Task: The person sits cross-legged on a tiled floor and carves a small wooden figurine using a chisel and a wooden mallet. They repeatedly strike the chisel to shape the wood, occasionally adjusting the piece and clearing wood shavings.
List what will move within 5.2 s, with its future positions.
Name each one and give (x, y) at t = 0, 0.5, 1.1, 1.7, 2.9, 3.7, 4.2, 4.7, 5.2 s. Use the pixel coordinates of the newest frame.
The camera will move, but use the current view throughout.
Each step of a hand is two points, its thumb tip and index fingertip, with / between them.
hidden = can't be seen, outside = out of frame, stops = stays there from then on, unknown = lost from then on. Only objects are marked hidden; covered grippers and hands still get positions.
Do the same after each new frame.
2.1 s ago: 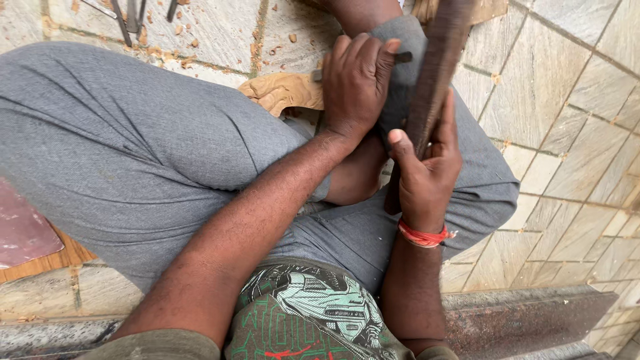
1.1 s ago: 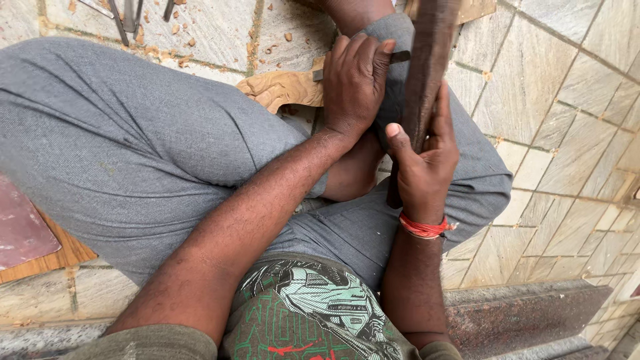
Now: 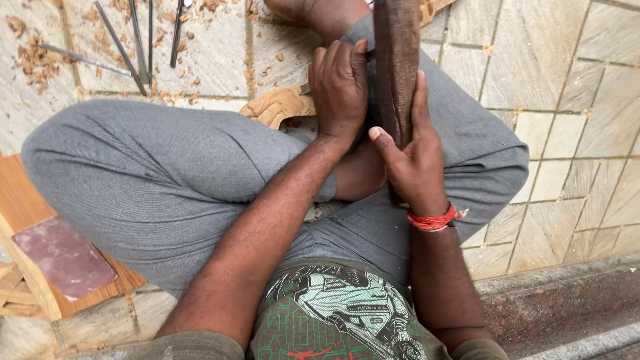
dark wooden mallet stick: (397, 75) (417, 87) (460, 248) hidden (443, 223) (443, 223) (443, 223) (463, 240) (471, 226)
carved wooden figurine: (290, 102) (290, 102) (290, 102) (290, 102) (290, 102) (302, 127) (300, 126) (307, 159) (307, 159)
wide flat metal chisel: (340, 72) (332, 68) hidden hidden outside (145, 194) (189, 139) (229, 90) (251, 157)
left hand: (367, 44)/(359, 60) (355, 36)/(349, 60) (262, 174)/(254, 186) (302, 189)/(290, 197) (311, 265)/(293, 263) (263, 189)/(230, 149) (275, 179)/(248, 176) (244, 94)/(250, 94) (274, 163)/(248, 169)
right hand: (379, 124)/(427, 66) (400, 143)/(454, 90) (437, 270)/(474, 254) outside unknown

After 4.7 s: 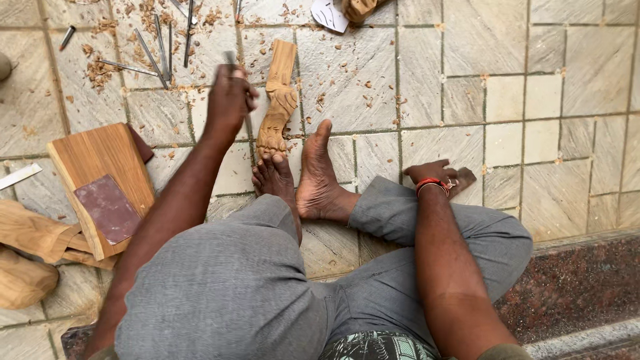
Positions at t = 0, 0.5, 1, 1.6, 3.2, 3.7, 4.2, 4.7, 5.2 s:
dark wooden mallet stick: (452, 187) (461, 176) (408, 131) (421, 110) hidden (311, 73) (309, 75) (306, 78) (328, 73)
wide flat metal chisel: (231, 72) (258, 128) (177, 109) (262, 77) (279, 94) (282, 96) (282, 94) (281, 92) (278, 88)
left hand: (239, 72)/(246, 75) (273, 129)/(258, 139) (197, 96)/(197, 98) (272, 84)/(263, 76) (282, 92)/(274, 87) (283, 98)/(275, 92) (282, 93)/(276, 88) (283, 95)/(278, 82) (269, 83)/(268, 79)
right hand: (404, 170)/(451, 160) (428, 157)/(466, 153) (385, 160)/(430, 133) (409, 123)/(410, 133) unknown

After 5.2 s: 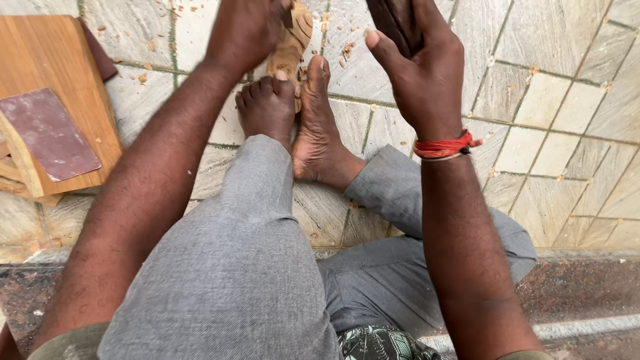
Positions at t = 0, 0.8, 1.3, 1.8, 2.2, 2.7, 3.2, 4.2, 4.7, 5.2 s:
dark wooden mallet stick: (395, 20) (369, 1) (413, 89) (417, 86) (436, 82) (436, 82) (436, 82) (417, 55) (408, 65) (412, 67)
carved wooden figurine: (296, 33) (296, 33) (296, 33) (296, 33) (296, 33) outside (309, 41) (303, 41) stops
wide flat metal chisel: (295, 14) (290, 2) (144, 157) (166, 125) (192, 86) (147, 114) (126, 164) outside outside outside
left hand: (284, 3)/outside (293, 28)/outside (176, 134)/(163, 126) (168, 166)/(157, 156) (196, 60)/(182, 44) (176, 114)/(166, 103) (141, 123)/(135, 113) (286, 27)/(280, 4) (250, 3)/outside (255, 32)/(246, 15)
right hand: (369, 39)/outside (356, 53)/outside (398, 116)/(421, 102) (392, 104)/(430, 81) (313, 90)/(346, 61) (313, 56)/(331, 20) (333, 45)/(378, 8) (398, 65)/(428, 37) (406, 97)/(421, 73) (404, 96)/(426, 79)

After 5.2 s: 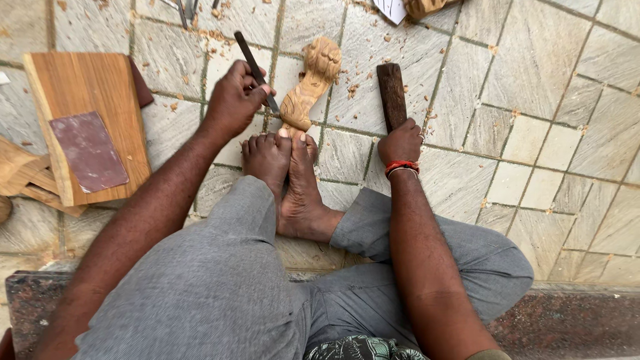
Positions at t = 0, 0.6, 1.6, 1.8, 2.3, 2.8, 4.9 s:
dark wooden mallet stick: (396, 115) (397, 112) (400, 122) (400, 120) (398, 115) (403, 92) hidden
wide flat metal chisel: (256, 72) (206, 68) (257, 90) stops
thin dark metal chisel: outside outside outside outside (214, 45) (256, 83) (281, 80)
left hand: (265, 88)/(259, 75) (225, 83)/(219, 69) (226, 23)/(222, 1) (242, 6)/(240, 3) (212, 59)/(210, 53) (270, 80)/(268, 68) (298, 74)/(288, 73)
right hand: (391, 138)/(409, 125) (392, 141)/(412, 122) (394, 155)/(423, 119) (393, 165)/(414, 125) (392, 152)/(417, 127) (380, 113)/(391, 119) unknown

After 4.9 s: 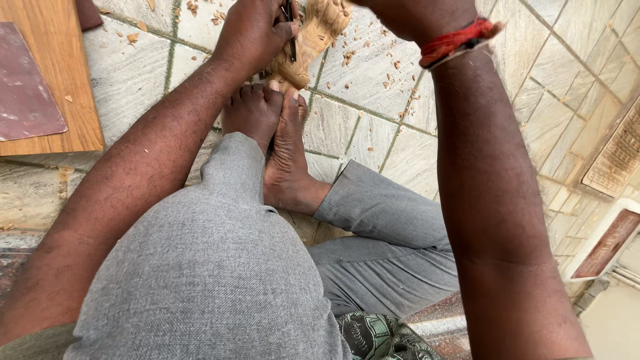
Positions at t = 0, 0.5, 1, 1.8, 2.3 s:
dark wooden mallet stick: hidden hidden hidden (391, 35) (404, 77)
thin dark metal chisel: (291, 28) (294, 30) (297, 33) (312, 35) (305, 13)
left hand: (295, 24)/(282, 20) (297, 26)/(287, 16) (303, 31)/(293, 13) (303, 45)/(303, 29) (303, 7)/outside

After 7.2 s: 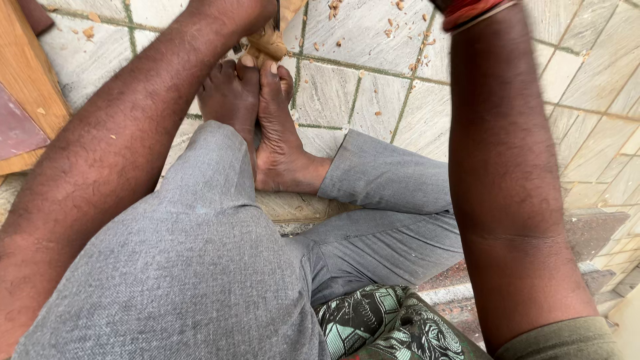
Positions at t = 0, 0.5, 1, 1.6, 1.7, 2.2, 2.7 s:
dark wooden mallet stick: hidden hidden (415, 48) (406, 64) (403, 71) (394, 75) (395, 74)
thin dark metal chisel: hidden hidden (279, 9) outside outside (184, 1) outside

